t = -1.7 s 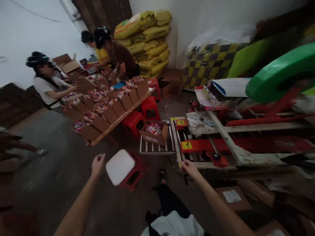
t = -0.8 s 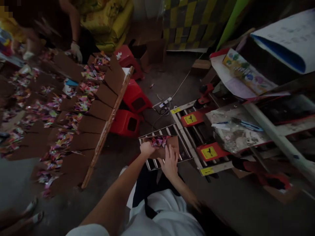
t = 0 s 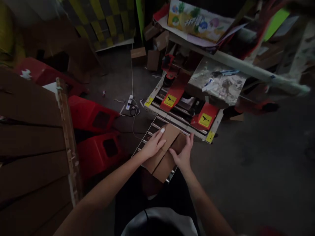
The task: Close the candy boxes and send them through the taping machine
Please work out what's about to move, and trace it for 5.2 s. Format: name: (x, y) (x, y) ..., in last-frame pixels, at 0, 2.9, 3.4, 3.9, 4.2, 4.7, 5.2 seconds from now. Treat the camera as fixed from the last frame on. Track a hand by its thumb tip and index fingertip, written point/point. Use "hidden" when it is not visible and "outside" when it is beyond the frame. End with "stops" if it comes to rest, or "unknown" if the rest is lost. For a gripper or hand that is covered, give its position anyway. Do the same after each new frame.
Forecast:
cardboard candy box: hidden hidden (162, 227) (168, 173) (170, 189) (163, 191) (161, 190)

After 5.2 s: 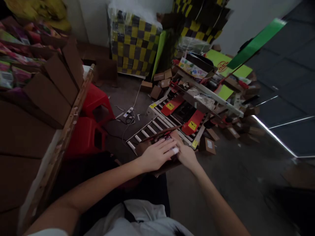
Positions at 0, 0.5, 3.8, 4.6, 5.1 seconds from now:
left hand: (169, 158)/(175, 149) (169, 147)/(174, 144) unknown
right hand: (174, 146)/(172, 140) (173, 132)/(170, 134) unknown

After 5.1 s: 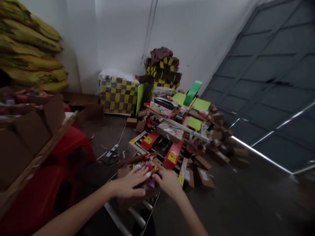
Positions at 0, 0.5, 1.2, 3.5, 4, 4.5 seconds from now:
cardboard candy box: (139, 179) (138, 180) (139, 188) hidden hidden hidden
cardboard candy box: hidden hidden hidden hidden (76, 213) (146, 176)
right hand: (155, 173)/(157, 173) (147, 159)/(149, 159) (139, 176)/(143, 166) unknown

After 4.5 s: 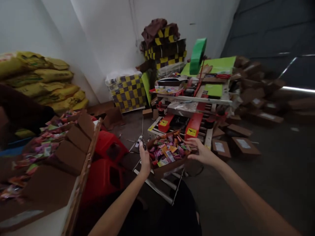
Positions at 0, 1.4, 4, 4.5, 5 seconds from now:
cardboard candy box: (168, 154) (163, 161) hidden hidden hidden
cardboard candy box: (30, 190) (30, 190) outside (128, 176) (154, 165)
green candy packet: hidden hidden hidden (132, 156) (190, 150)
right hand: (186, 154)/(183, 142) (162, 154)/(163, 145) outside (144, 178)/(143, 179) (191, 147)/(189, 147)

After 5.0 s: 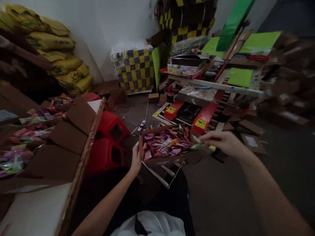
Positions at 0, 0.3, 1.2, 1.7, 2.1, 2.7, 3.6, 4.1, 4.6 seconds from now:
cardboard candy box: (149, 153) (168, 146) (159, 147) (161, 154) (165, 160) (167, 151) (175, 132) (175, 121) hidden
green candy packet: (198, 144) (170, 143) hidden hidden hidden hidden hidden hidden hidden
right hand: (200, 141)/(197, 140) (181, 137)/(182, 131) (172, 133)/(174, 135) (166, 145)/(170, 136) (172, 142)/(168, 137) (152, 160)/(163, 145) (176, 144)/(180, 132) (171, 137)/(174, 126) (52, 204)/(59, 187)

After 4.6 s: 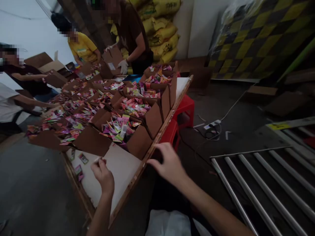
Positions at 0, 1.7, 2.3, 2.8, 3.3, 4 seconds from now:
cardboard candy box: (123, 134) outside (310, 199) (287, 185) (288, 197) outside
right hand: (152, 156)/(156, 145) outside outside outside outside outside

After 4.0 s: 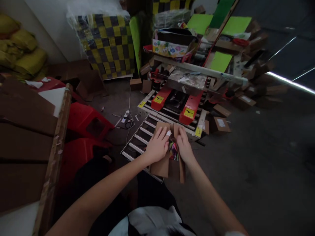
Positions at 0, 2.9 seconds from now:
cardboard candy box: (22, 187) (157, 142)
right hand: (180, 134)/(180, 125) (181, 148)/(181, 149)

